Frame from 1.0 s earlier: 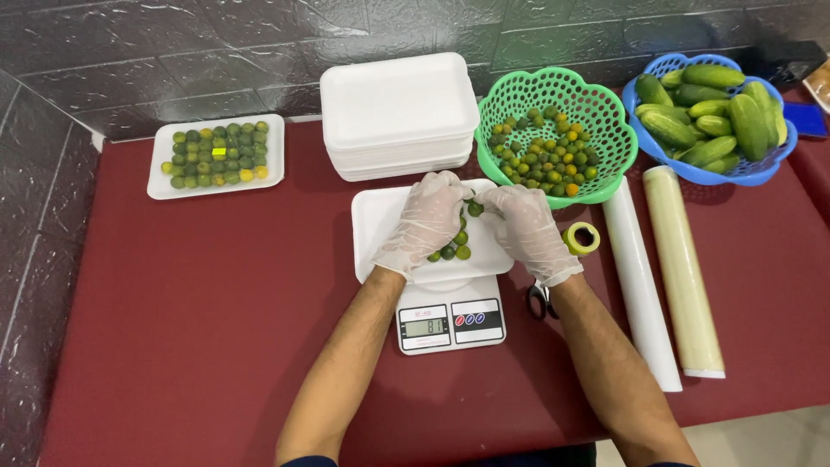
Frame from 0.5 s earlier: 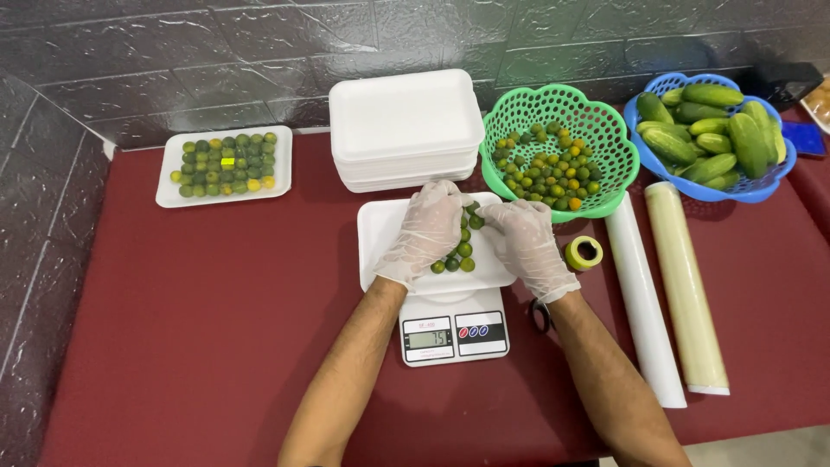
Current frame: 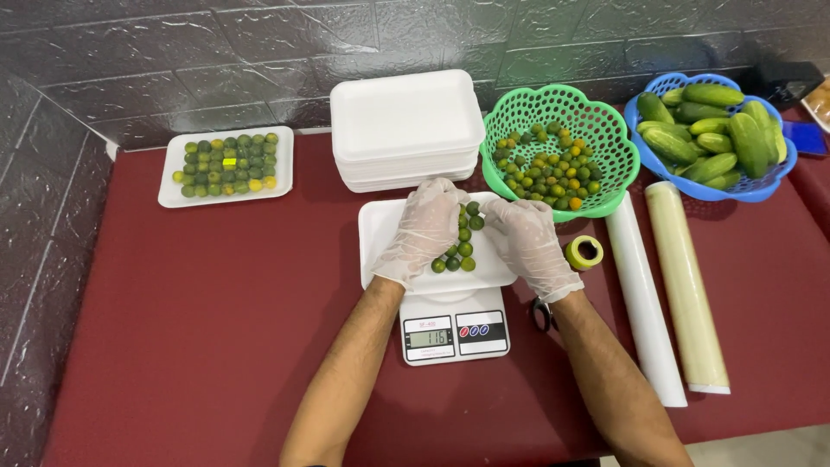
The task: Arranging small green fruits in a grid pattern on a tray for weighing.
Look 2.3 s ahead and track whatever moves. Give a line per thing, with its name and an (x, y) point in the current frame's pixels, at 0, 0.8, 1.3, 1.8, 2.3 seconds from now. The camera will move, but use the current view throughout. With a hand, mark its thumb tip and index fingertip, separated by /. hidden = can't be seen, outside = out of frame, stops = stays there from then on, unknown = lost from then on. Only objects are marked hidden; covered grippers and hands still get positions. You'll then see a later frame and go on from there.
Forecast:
left hand: (457, 208)/(467, 203) (462, 205)/(469, 198) (512, 188)/(518, 181) (547, 183)/(558, 176) (558, 183)/(566, 179)
right hand: (486, 234)/(488, 221) (490, 232)/(491, 217) (598, 152)/(598, 136) (590, 178)/(582, 165) (582, 185)/(575, 173)

